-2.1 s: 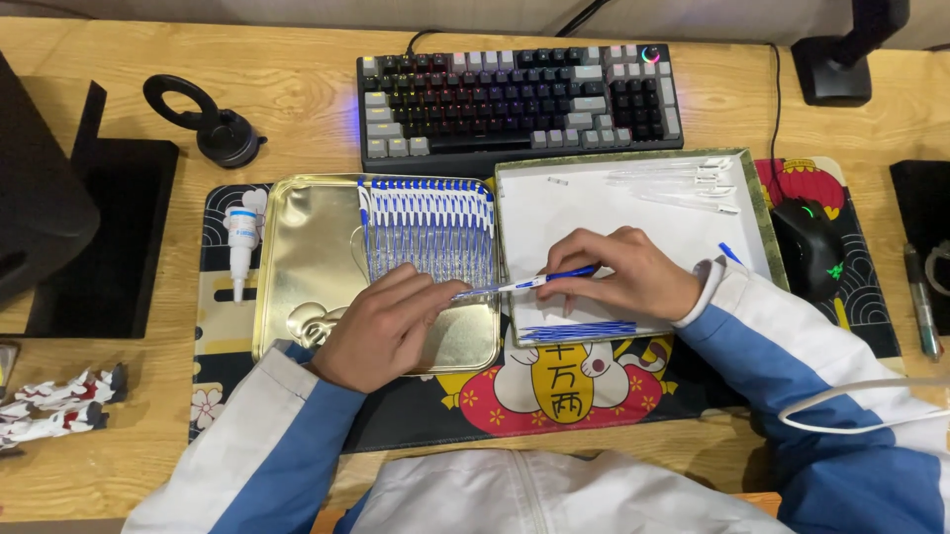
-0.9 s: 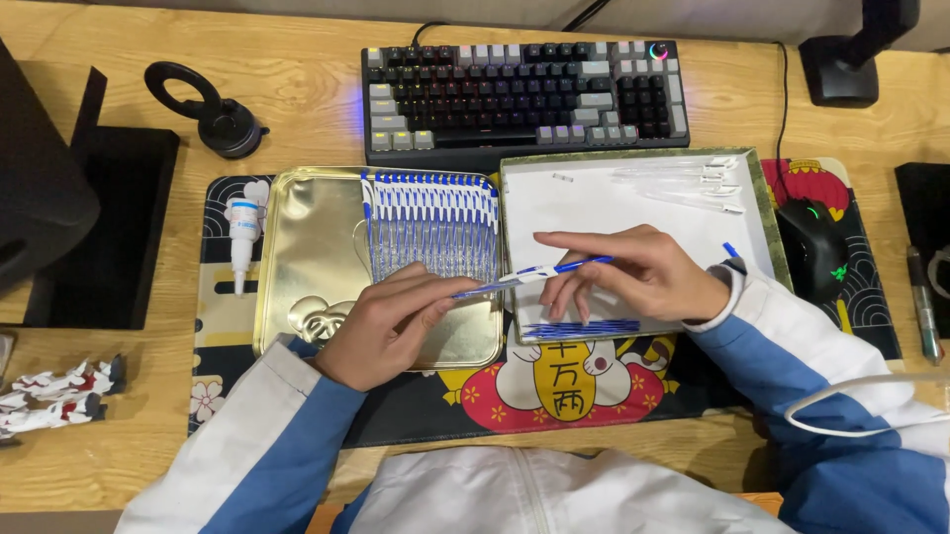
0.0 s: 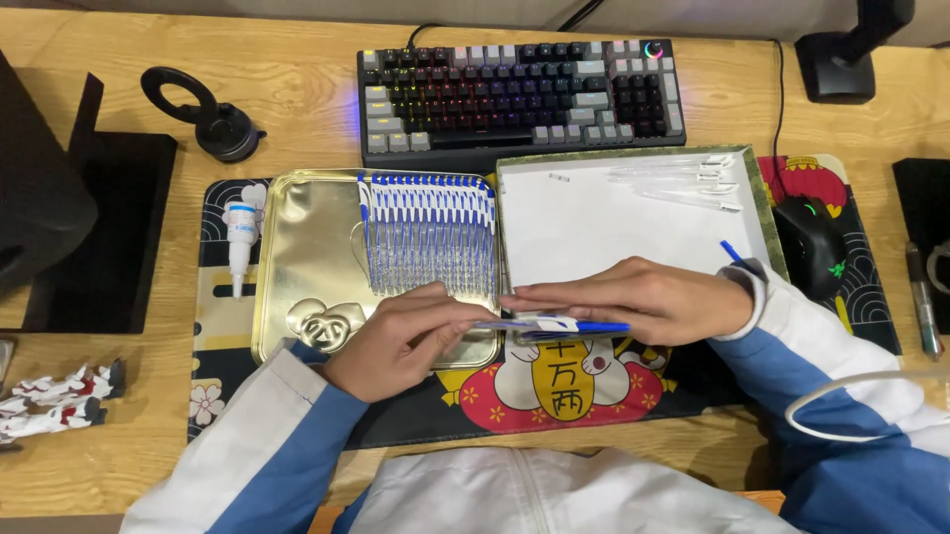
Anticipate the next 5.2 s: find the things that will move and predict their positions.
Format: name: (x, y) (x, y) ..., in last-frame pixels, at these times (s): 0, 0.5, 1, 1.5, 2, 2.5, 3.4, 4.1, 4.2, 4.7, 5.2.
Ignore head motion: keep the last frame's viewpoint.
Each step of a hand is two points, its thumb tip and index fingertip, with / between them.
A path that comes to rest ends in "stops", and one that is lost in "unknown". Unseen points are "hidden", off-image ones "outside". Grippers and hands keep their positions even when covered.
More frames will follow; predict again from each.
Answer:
clear pen barrel with white and blue clip: (508, 325) (498, 299) (507, 329) (480, 271) (479, 269) (482, 278) (485, 280) (472, 258) (476, 261) (481, 269) (477, 269)
blue pen plunger: (601, 326) (587, 291) (574, 267) (562, 243) (567, 236) (574, 249) (568, 265) (571, 232) (568, 236) (578, 246) (593, 247)
left hand: (462, 320)/(497, 314) (455, 300)/(486, 289) (497, 334)/(516, 318) (443, 290)/(455, 268) (444, 290)/(458, 265) (450, 295)/(466, 274) (447, 296)/(466, 274) (431, 276)/(445, 250) (438, 280)/(448, 255) (440, 287)/(456, 263) (433, 282)/(456, 265)
right hand: (581, 308)/(517, 292) (601, 250)/(521, 276) (542, 292)/(509, 316) (586, 240)/(560, 231) (586, 236)/(552, 227) (584, 249)/(549, 225) (569, 262)/(521, 244) (592, 231)/(560, 214) (584, 234)/(551, 219) (584, 250)/(549, 228) (612, 250)/(578, 222)

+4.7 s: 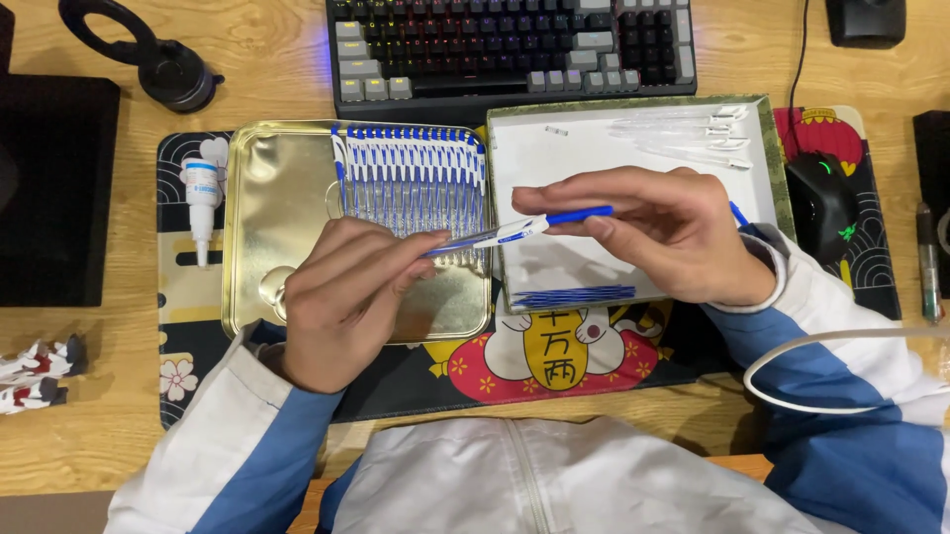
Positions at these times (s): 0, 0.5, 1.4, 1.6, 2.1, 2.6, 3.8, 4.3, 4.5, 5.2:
clear pen barrel with white and blue clip: (468, 242) (463, 242) (473, 251) (476, 258) (465, 250) (471, 289) (489, 223) (524, 193) (527, 191) (537, 227)
blue pen plunger: (579, 215) (597, 217) (576, 216) (576, 229) (567, 230) hidden hidden (668, 179) (672, 176) (665, 229)
left hand: (420, 262)/(438, 235) (411, 257)/(438, 237) (446, 273)/(461, 245) (447, 277)/(466, 258) (433, 265)/(447, 237) (441, 293)/(467, 277) (433, 238)/(489, 199) (477, 216)/(523, 175) (478, 216)/(524, 177) (480, 233)/(545, 204)
right hand: (587, 221)/(546, 194) (619, 220)/(580, 187) (579, 215)/(535, 187) (580, 230)/(534, 204) (590, 236)/(528, 188) (571, 304)/(496, 265) (577, 223)/(542, 206) (717, 156)/(673, 189) (716, 173)/(671, 165) (641, 244)/(611, 209)

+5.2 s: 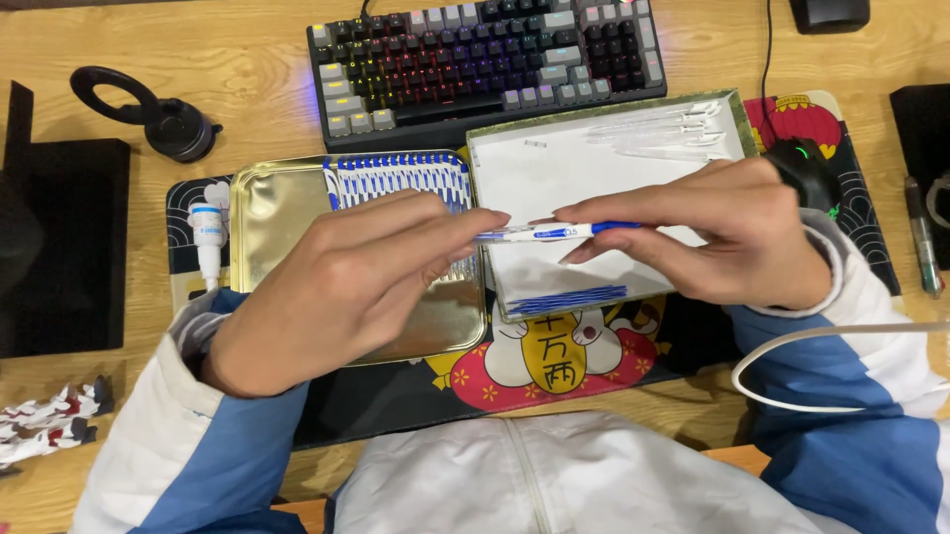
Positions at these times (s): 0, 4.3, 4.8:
clear pen barrel with white and blue clip: (497, 236) (326, 220) (318, 218)
left hand: (446, 247)/(499, 215) (342, 215)/(329, 190) (349, 225)/(329, 202)

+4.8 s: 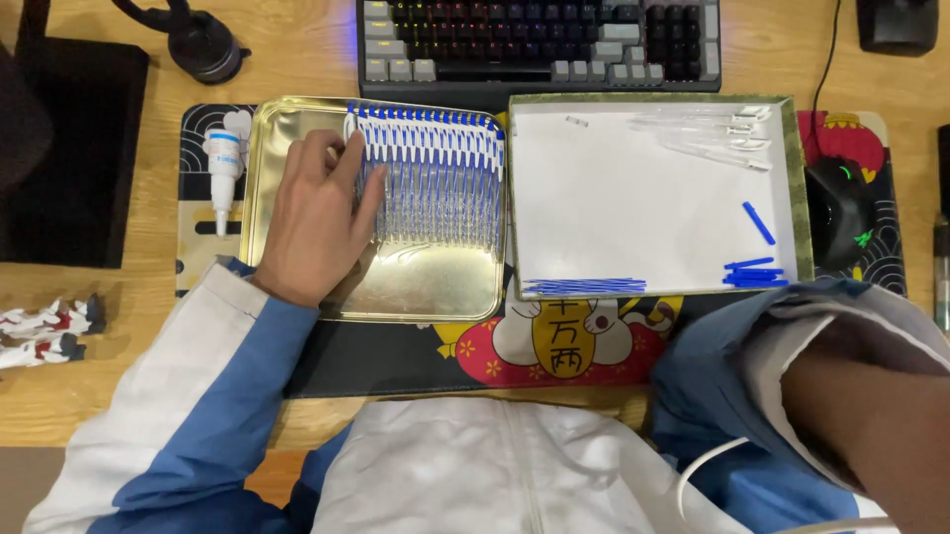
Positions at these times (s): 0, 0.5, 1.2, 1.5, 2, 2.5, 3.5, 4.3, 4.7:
clear pen barrel with white and blue clip: (712, 154) (712, 154) (702, 130) (691, 137) (682, 121) (461, 225) (469, 206) (465, 182) (461, 194)
small metal spring: (576, 122) (576, 122) (576, 122) (576, 122) (576, 122) (576, 122) hidden (552, 140) hidden
left hand: (384, 169)/(365, 140) (363, 156)/(351, 122) (362, 157)/(360, 134) (369, 163)/(372, 141) (361, 162)/(371, 138) (443, 248)/(465, 222) (425, 217)/(428, 205) (421, 211)/(428, 196) (422, 216)/(433, 202)

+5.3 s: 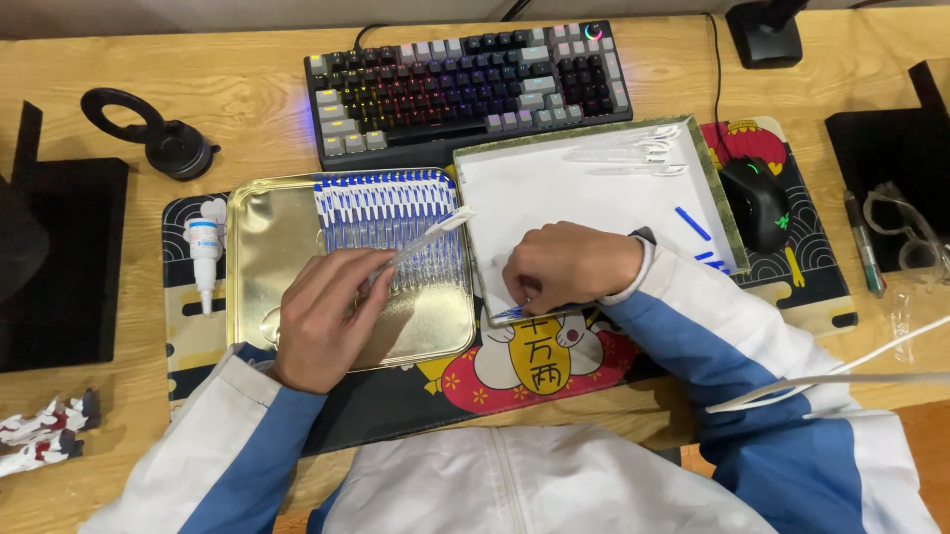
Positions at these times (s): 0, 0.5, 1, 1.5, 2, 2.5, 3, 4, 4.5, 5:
clear pen barrel with white and blue clip: (416, 246) (416, 246) (410, 250) (420, 257) (432, 270) (444, 277) (441, 272) (433, 268) (437, 266) (435, 289)
thin blue ink refill: hidden (538, 278) (562, 256) (564, 195) (432, 270) (444, 277) (441, 272) (433, 268) (437, 266) (435, 289)
blue pen plunger: hidden hidden hidden hidden hidden (698, 264) (703, 256) (514, 238) (509, 252) (532, 263)
left hand: (389, 269)/(395, 255) (386, 272)/(393, 258) (381, 278)/(388, 259) (390, 282)/(399, 264) (403, 289)/(410, 271) (414, 299)/(420, 278) (410, 293)/(416, 274) (397, 285)/(405, 267) (397, 286)/(404, 269) (412, 299)/(425, 287)
right hand: (533, 307)/(526, 301) (534, 282)/(526, 283) (536, 246)/(525, 221) (505, 226)/(496, 228) (570, 254)/(558, 241) (717, 276)/(702, 264) (711, 261)/(696, 256) (525, 235)/(518, 239) (520, 250)/(509, 257) (517, 277)/(500, 271)

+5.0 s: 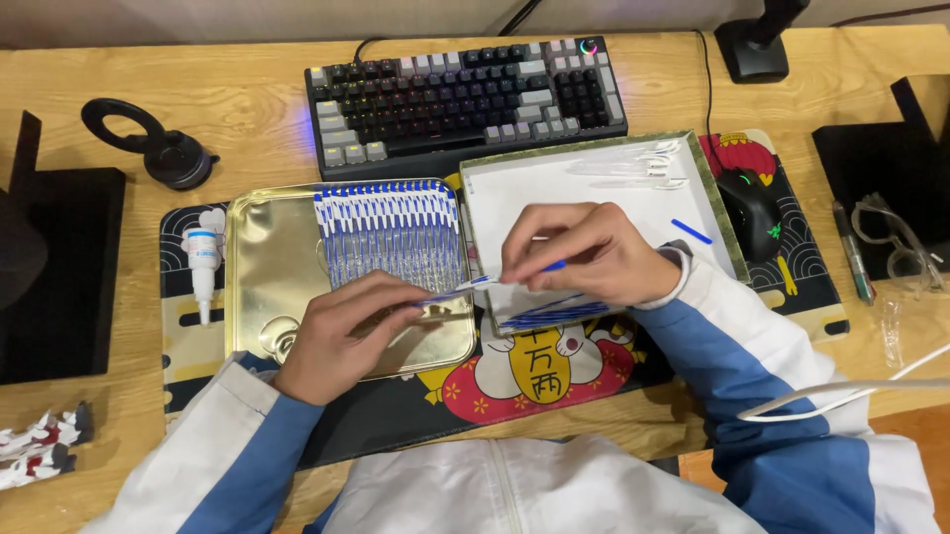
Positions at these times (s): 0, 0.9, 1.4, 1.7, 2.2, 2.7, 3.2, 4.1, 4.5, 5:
clear pen barrel with white and blue clip: (441, 297) (452, 305) (440, 310) (301, 236) (301, 264) (313, 240) (316, 236) (318, 253) stops
thin blue ink refill: (441, 297) (452, 304) (440, 309) (302, 235) (301, 264) hidden hidden hidden hidden hidden
blue pen plunger: (537, 270) (512, 295) (492, 270) (308, 181) (303, 204) hidden hidden hidden hidden hidden
clear pen barrel with white and blue clip: (635, 184) (635, 184) (635, 184) (635, 184) (635, 184) (635, 195) (600, 181) (465, 303) (459, 284) (461, 291)
left hand: (416, 306)/(430, 295) (422, 309)/(433, 297) (425, 328)/(441, 300) (302, 248)/(289, 218) (307, 255)/(290, 250) (324, 255)/(309, 241) (329, 245)/(310, 225) (418, 306)/(435, 283) (411, 299)/(419, 279) (411, 302)/(423, 279)
right hand: (523, 284)/(506, 278) (504, 338)/(466, 293) (466, 311)/(439, 261) (527, 197)/(509, 179) (641, 187)/(645, 163) (649, 192)/(648, 185) (598, 197)/(609, 172) (478, 298)/(467, 286) (497, 251)/(464, 203) (491, 246)/(463, 202)

